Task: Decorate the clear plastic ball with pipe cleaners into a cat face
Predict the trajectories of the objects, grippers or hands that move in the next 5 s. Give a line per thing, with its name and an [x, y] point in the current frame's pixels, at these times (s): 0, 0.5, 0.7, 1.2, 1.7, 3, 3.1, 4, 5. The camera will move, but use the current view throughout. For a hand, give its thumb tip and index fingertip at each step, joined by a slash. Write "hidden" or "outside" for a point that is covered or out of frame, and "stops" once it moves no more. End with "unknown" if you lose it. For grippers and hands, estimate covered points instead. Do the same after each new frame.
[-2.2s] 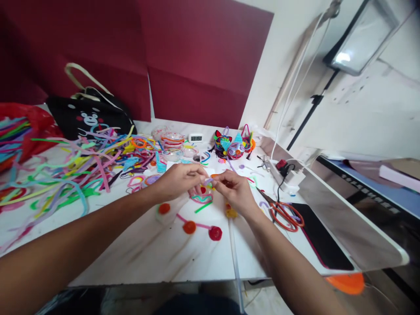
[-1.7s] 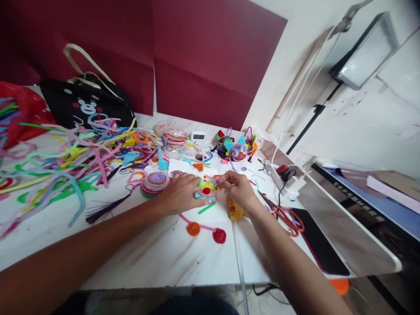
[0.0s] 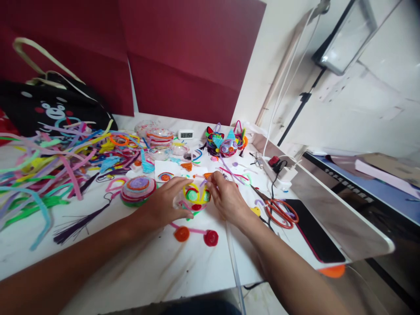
clear plastic ball decorated with pipe cleaners: [194, 198] [193, 199] [193, 199] [192, 186] [191, 186] [192, 197] stops
short lilac pipe cleaner: [203, 185] [202, 186] [203, 185] [207, 176] [208, 174] hidden hidden hidden hidden
left hand: [193, 212]/[193, 182] [190, 191]/[190, 181] [190, 193]/[192, 184] [180, 180]/[183, 179] [181, 183]/[183, 181] [191, 193]/[191, 190] [192, 196]/[191, 190] stops
right hand: [209, 184]/[209, 187] [208, 186]/[207, 188] [209, 184]/[209, 188] [211, 178]/[210, 180] [212, 176]/[213, 177] [201, 191]/[196, 192] [201, 191]/[195, 191] [201, 193]/[193, 193] [204, 195]/[193, 195]

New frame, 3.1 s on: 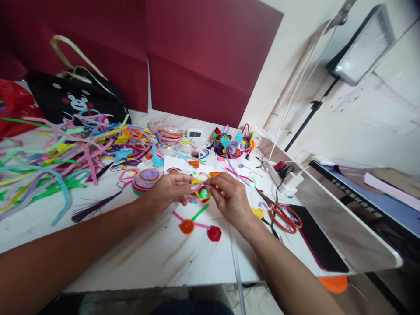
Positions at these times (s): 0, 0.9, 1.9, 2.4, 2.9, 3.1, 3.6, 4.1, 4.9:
short lilac pipe cleaner: hidden hidden hidden hidden [202, 174] [204, 174] [208, 173] [216, 171] [210, 174]
left hand: [200, 190]/[199, 184] [200, 189]/[198, 185] [200, 189]/[196, 185] [197, 185]/[194, 189] [196, 183]/[193, 184] [195, 183]/[191, 183] [194, 179]/[190, 180] stops
right hand: [209, 185]/[203, 186] [209, 187]/[200, 187] [212, 190]/[201, 188] [210, 191]/[201, 192] [214, 186]/[210, 185] [206, 190]/[205, 190] [218, 178]/[218, 182] [221, 175]/[223, 172] [217, 180]/[213, 178]

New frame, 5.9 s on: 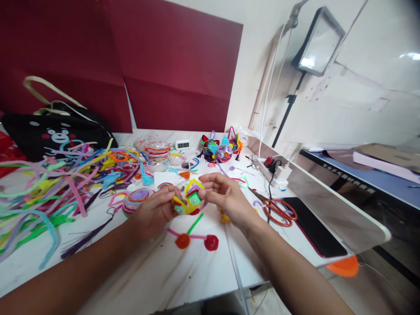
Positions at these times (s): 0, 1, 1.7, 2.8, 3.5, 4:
clear plastic ball decorated with pipe cleaners: [188, 199] [191, 204] [189, 205] [188, 206] stops
short lilac pipe cleaner: [194, 188] [194, 195] [190, 198] [188, 199] hidden hidden
left hand: [179, 194]/[178, 196] [179, 191]/[185, 188] [192, 206]/[185, 195] [188, 207]/[184, 205] [189, 206]/[178, 208] [191, 207]/[178, 215]
right hand: [197, 194]/[200, 182] [198, 199]/[199, 185] [191, 205]/[195, 188] [195, 209]/[186, 194] stops

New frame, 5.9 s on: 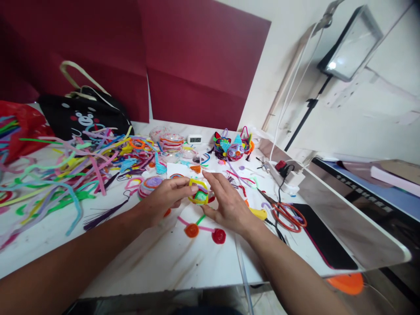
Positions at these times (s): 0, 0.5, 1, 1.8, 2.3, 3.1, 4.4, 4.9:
clear plastic ball decorated with pipe cleaners: [199, 192] [199, 193] [199, 195] [200, 194] [192, 192] [190, 186] stops
short lilac pipe cleaner: [200, 186] [200, 184] [200, 186] [206, 181] [212, 173] [196, 193] [216, 187] [216, 188]
yellow hot glue gun: [257, 214] [257, 214] [257, 214] [257, 214] [257, 214] [257, 214] [233, 196] [234, 212]
left hand: [199, 190]/[194, 195] [198, 186]/[191, 192] [198, 188]/[191, 193] [197, 184]/[192, 191] [190, 181]/[187, 183] [198, 187]/[195, 192] [217, 182]/[213, 183] [219, 187]/[214, 188]
right hand: [204, 204]/[200, 172] [202, 209]/[203, 171] [209, 190]/[204, 188] [216, 181]/[214, 186] [221, 172]/[220, 177] [214, 183]/[211, 181] [244, 205]/[237, 191] [284, 208]/[277, 205]

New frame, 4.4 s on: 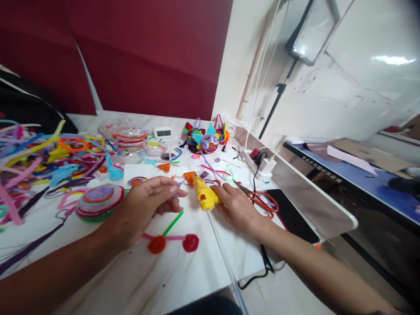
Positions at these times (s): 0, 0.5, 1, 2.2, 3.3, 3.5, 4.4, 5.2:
short lilac pipe cleaner: [180, 192] [183, 193] [184, 196] [185, 206] [184, 216] [183, 210] hidden [198, 184]
red-handled scissors: [257, 199] [254, 199] [261, 191] [221, 228] [219, 226] [230, 200] [246, 202] [249, 205]
yellow hot glue gun: [206, 195] [208, 213] stops
left hand: [181, 187]/[178, 187] [185, 191]/[181, 193] [187, 194]/[183, 198] [189, 203]/[189, 204] [191, 206]/[190, 211] [189, 202]/[187, 205] [201, 188]/[227, 179] [203, 180]/[200, 178]
right hand: [218, 204]/[211, 189] [258, 200]/[252, 197] [264, 201]/[260, 187] [207, 238]/[221, 235] [209, 225]/[226, 233] [223, 203]/[235, 207] [248, 198]/[251, 199] [249, 204]/[249, 197]

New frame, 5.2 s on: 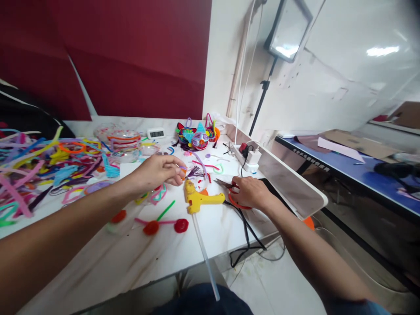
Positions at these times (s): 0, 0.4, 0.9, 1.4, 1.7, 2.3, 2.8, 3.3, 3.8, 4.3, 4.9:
clear plastic ball decorated with pipe cleaners: [154, 193] [154, 193] [154, 193] [154, 193] [154, 193] [148, 190] [149, 194] [151, 194] [149, 191] [151, 187] [151, 183]
short lilac pipe cleaner: [183, 174] [193, 191] [179, 194] [173, 187] [169, 188] [176, 172] [178, 171] [168, 176] [160, 177] [165, 171] [168, 172]
left hand: [187, 170]/[185, 169] [194, 197]/[191, 192] [172, 197]/[174, 206] [164, 190]/[165, 201] [160, 190]/[165, 195] [148, 197]/[143, 179] [152, 203]/[142, 183] [152, 205]/[142, 186] [149, 201]/[142, 183] [144, 199]/[140, 176] [145, 194]/[140, 173]
right hand: [234, 192]/[235, 187] [199, 195]/[195, 192] [180, 198]/[185, 199] [176, 191]/[177, 192] [171, 188]/[174, 191] [179, 170]/[181, 174] [181, 170]/[182, 171] [173, 177]/[169, 177] [164, 179]/[162, 177] [162, 171]/[167, 171] [167, 172]/[173, 174]

